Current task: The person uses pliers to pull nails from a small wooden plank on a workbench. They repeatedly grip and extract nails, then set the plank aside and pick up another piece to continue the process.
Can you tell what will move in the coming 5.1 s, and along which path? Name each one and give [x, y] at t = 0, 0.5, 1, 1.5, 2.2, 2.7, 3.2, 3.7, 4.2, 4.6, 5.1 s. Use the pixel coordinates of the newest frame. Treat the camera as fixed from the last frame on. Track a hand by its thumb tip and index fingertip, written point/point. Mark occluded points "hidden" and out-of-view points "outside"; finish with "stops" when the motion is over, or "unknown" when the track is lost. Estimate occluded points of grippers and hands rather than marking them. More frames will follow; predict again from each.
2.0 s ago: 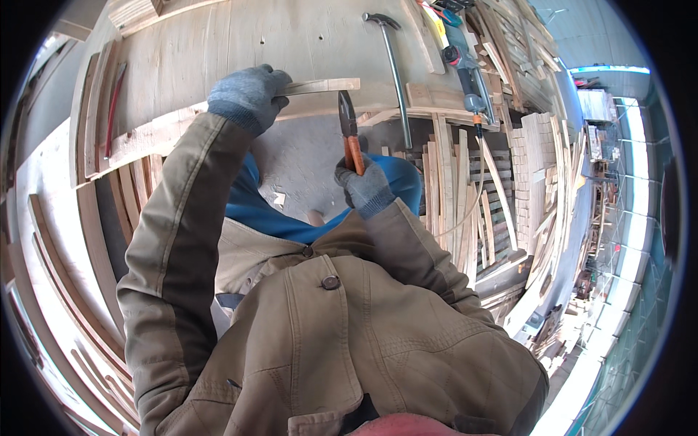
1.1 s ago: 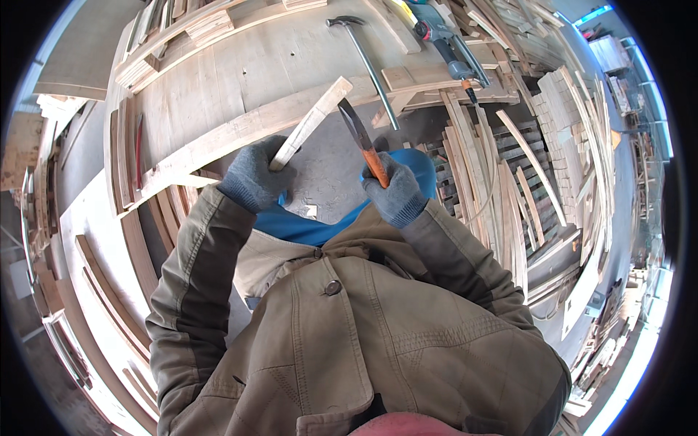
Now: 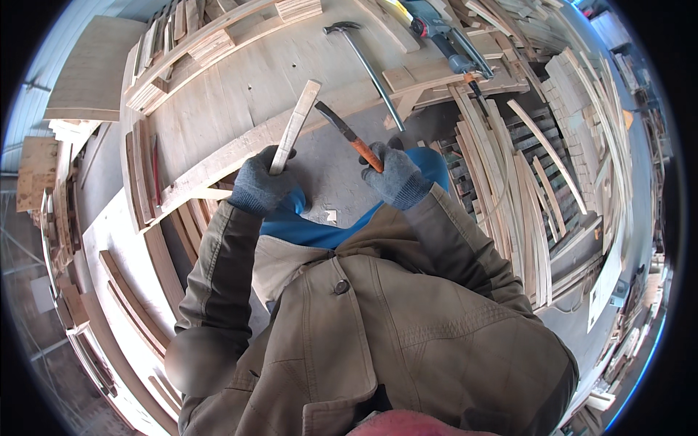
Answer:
small wooden plank: [280, 161] [279, 169] [282, 175] [286, 179] [292, 186] [307, 159] [278, 160] [286, 174] [291, 181] [284, 177] [243, 162]
orange-handled pliers: [353, 138] [352, 145] [351, 150] [356, 153] [362, 167] [340, 142] [354, 152] [352, 165] [351, 171] [357, 172] [359, 174]
left hand: [292, 174]/[291, 157] [290, 181]/[289, 169] [292, 188]/[293, 178] [295, 194]/[294, 182] [296, 198]/[295, 190] [322, 170]/[320, 155] [295, 167]/[291, 153] [297, 190]/[296, 177] [299, 199]/[298, 183] [296, 192]/[294, 181] [252, 159]/[260, 143]
right hand: [361, 171]/[367, 157] [365, 177]/[370, 156] [369, 178]/[367, 159] [375, 178]/[372, 162] [366, 194]/[376, 185] [334, 173]/[341, 167] [350, 184]/[353, 176] [355, 196]/[350, 185] [357, 202]/[355, 185] [365, 198]/[366, 184] [363, 202]/[364, 193]

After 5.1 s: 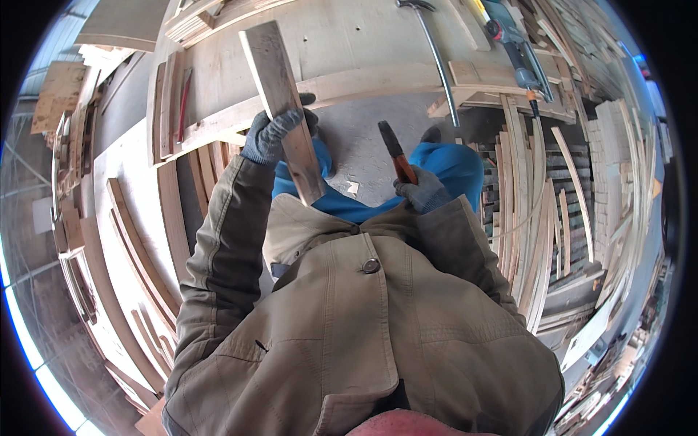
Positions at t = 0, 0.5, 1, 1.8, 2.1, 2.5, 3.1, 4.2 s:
small wooden plank: [285, 114] [288, 118] [312, 132] [321, 135] [323, 132] [323, 130] [325, 127] [305, 96]
orange-handled pliers: [398, 156] [395, 150] [414, 133] [422, 121] [425, 114] [423, 110] [421, 110] [389, 47]
left hand: [296, 114]/[306, 98] [264, 103]/[293, 87] [280, 111]/[292, 104] [289, 120]/[301, 110] [296, 125]/[308, 116] [299, 126]/[310, 118] [331, 143]/[340, 105] [326, 112]/[317, 78]
right hand: [396, 185]/[398, 177] [389, 180]/[387, 171] [400, 161]/[392, 152] [401, 152]/[398, 141] [403, 145]/[403, 137] [400, 142]/[400, 132] [400, 143]/[403, 132] [399, 76]/[415, 65]

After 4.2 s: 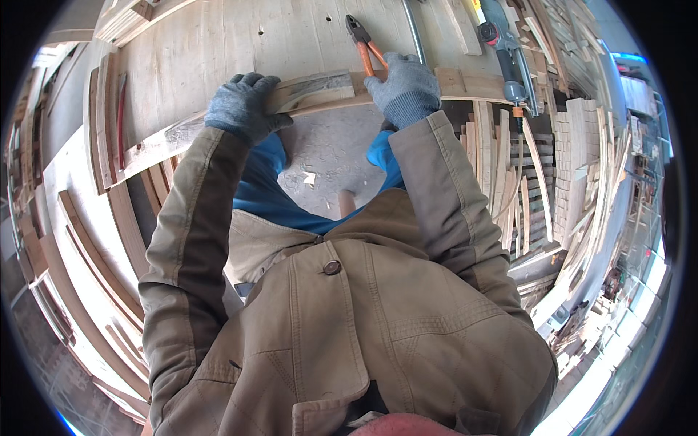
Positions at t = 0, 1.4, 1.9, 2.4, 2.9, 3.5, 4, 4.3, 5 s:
thin metal nail: hidden hidden [459, 73] hidden hidden [446, 116] [368, 94] [364, 97] hidden
left hand: [285, 121]/[273, 79] [286, 114]/[271, 75] [286, 114]/[271, 75] [287, 114]/[272, 77] [288, 115]/[273, 76] [288, 111]/[276, 73] [291, 108]/[279, 70] stops
right hand: [373, 79]/[393, 65] [463, 74]/[467, 74] [464, 83]/[466, 74] [464, 89]/[463, 77] [464, 94]/[461, 80] [443, 121]/[440, 106] [379, 100]/[378, 91] [369, 98]/[369, 94] [355, 92]/[362, 90]

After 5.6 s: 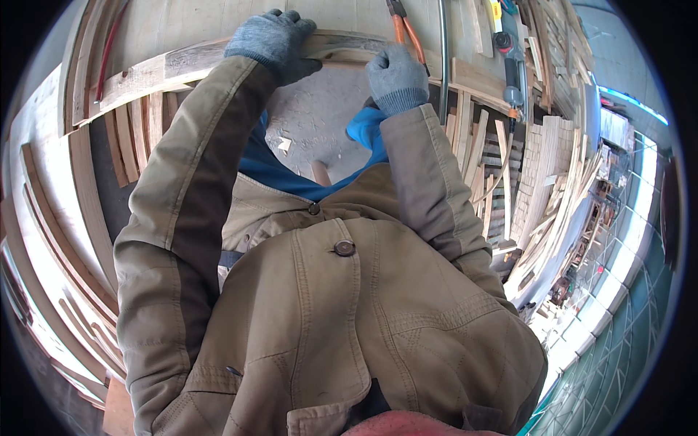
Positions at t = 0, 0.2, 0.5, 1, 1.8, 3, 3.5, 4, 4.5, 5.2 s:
thin metal nail: hidden hidden hidden hidden [373, 56] [374, 68] [371, 77] [372, 63] [368, 65] [376, 61]
right hand: [375, 59]/[383, 60] [375, 58]/[381, 56] [375, 56]/[381, 56] [373, 58]/[381, 60] [376, 64]/[379, 60] [366, 71]/[374, 55] [361, 86]/[364, 60] [362, 84]/[368, 77] [365, 78]/[368, 76] [378, 74]/[377, 75]

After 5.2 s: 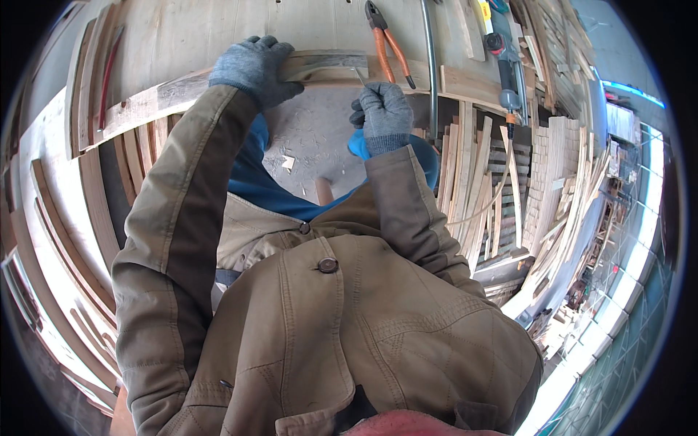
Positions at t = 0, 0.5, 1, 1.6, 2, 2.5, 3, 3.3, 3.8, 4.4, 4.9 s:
orange-handled pliers: [384, 36] [384, 36] [384, 36] [384, 36] [384, 36] [384, 36] [383, 36] [384, 34] [408, 57] [419, 136] [359, 124]
thin metal nail: [361, 77] [355, 73] [357, 73] [466, 74] [471, 82] hidden hidden hidden hidden hidden hidden
left hand: [294, 86]/[284, 47] [293, 86]/[284, 46] [293, 85]/[283, 47] [290, 84]/[284, 48] [289, 86]/[281, 49] [291, 87]/[281, 48] [292, 85]/[285, 48] [291, 86]/[286, 48] [290, 80]/[291, 44] [288, 74]/[285, 55] [293, 71]/[289, 56]
right hand: [364, 91]/[363, 92] [352, 85]/[355, 90] [347, 83]/[350, 89] [462, 77]/[462, 78] [466, 80]/[470, 82] [477, 82]/[491, 82] [380, 77]/[409, 45] [387, 80]/[405, 54] [409, 102]/[416, 84] [372, 172]/[371, 149] [353, 157]/[355, 148]

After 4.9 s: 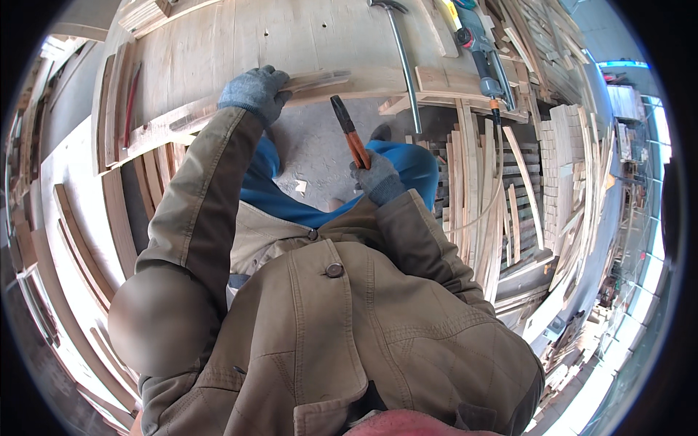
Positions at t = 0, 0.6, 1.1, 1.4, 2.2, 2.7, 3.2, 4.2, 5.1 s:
orange-handled pliers: [351, 133] [350, 123] [349, 122] [350, 121] [347, 121] [348, 121] [344, 121] [349, 129] [357, 163]
right hand: [351, 165]/[353, 158] [354, 155]/[357, 150] [350, 157]/[356, 152] [350, 158]/[356, 151] [344, 157]/[349, 154] [346, 157]/[350, 152] [335, 153]/[338, 154] [338, 161]/[344, 159] [360, 188]/[367, 176]

